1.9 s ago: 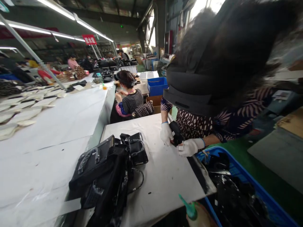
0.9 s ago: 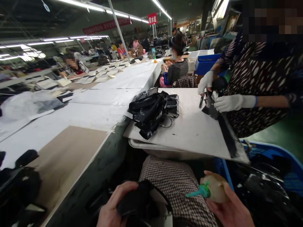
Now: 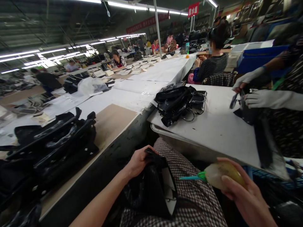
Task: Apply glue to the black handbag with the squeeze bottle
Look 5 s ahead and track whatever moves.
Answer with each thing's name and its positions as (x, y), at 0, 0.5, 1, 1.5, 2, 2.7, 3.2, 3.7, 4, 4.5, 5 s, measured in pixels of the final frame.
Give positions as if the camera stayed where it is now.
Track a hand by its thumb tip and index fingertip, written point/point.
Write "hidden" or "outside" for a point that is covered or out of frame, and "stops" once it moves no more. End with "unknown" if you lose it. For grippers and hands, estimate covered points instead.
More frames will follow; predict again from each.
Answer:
black textured handbag: (152, 187) (151, 180) (152, 177) (152, 174) (153, 177) (154, 177) stops
glue squeeze bottle with green nozzle: (221, 175) (206, 170) (205, 166) (206, 168) (206, 170) (206, 172) (202, 167) (201, 166) (200, 166) (196, 161) (196, 167)
left hand: (154, 160)/(158, 157) (163, 158)/(164, 158) (163, 153)/(165, 153) (163, 152)/(165, 152) (164, 154)/(167, 154) (166, 154)/(168, 155) stops
right hand: (222, 175)/(220, 160) (208, 176)/(204, 164) (207, 160)/(204, 154) (207, 170)/(207, 159) (207, 163)/(201, 159) (208, 165)/(208, 160) (201, 161)/(202, 158) unknown

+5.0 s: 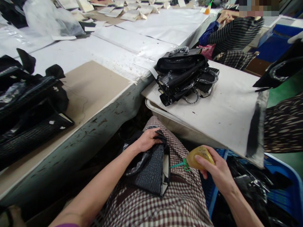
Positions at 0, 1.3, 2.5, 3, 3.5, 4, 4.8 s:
black textured handbag: (149, 166) (149, 165) (149, 165) (154, 153) (138, 152) (134, 160) (133, 157)
glue squeeze bottle with green nozzle: (198, 158) (202, 170) (199, 163) (232, 165) (223, 170) (201, 161) (196, 155)
left hand: (165, 141)/(167, 142) (166, 141)/(167, 142) (165, 142)/(167, 142) (152, 131)/(159, 127) (143, 160)/(152, 154) (142, 166)/(148, 161) (143, 166)/(151, 161)
right hand: (196, 156)/(199, 149) (202, 166)/(200, 160) (198, 161)/(198, 153) (242, 162)/(223, 153) (228, 170)/(223, 157) (201, 161)/(205, 153) (195, 153)/(197, 148)

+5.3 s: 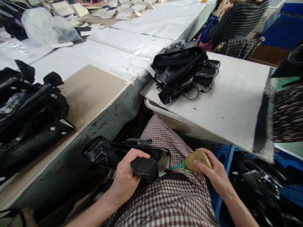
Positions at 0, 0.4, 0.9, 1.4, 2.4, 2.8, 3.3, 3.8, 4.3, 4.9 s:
black textured handbag: (130, 160) (130, 159) (129, 159) (129, 158) (128, 164) (125, 168) stops
glue squeeze bottle with green nozzle: (196, 161) (196, 159) (196, 160) (199, 159) (199, 163) (198, 165) (199, 165) (196, 170) (196, 169) (193, 174)
left hand: (142, 166)/(148, 161) (141, 165)/(148, 161) (142, 164)/(148, 159) (141, 164)/(148, 158) (139, 174)/(144, 169) (137, 183)/(142, 176) (139, 184)/(143, 178) (139, 183)/(144, 176) (140, 182)/(145, 175) (141, 180)/(145, 175)
right hand: (195, 160)/(197, 152) (195, 160)/(199, 151) (195, 160)/(199, 152) (197, 160)/(203, 151) (197, 161)/(200, 155) (196, 163)/(200, 154) (197, 164)/(201, 155) (194, 166)/(195, 161) (194, 165)/(196, 159) (193, 170)/(193, 162)

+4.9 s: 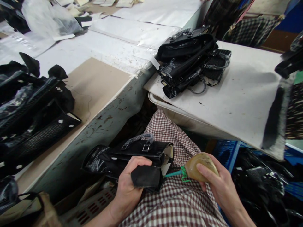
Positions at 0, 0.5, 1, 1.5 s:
glue squeeze bottle with green nozzle: (199, 168) (201, 161) stops
right hand: (199, 164)/(198, 157) (200, 157)/(203, 152) (200, 163)/(206, 152) (202, 159)/(204, 153)

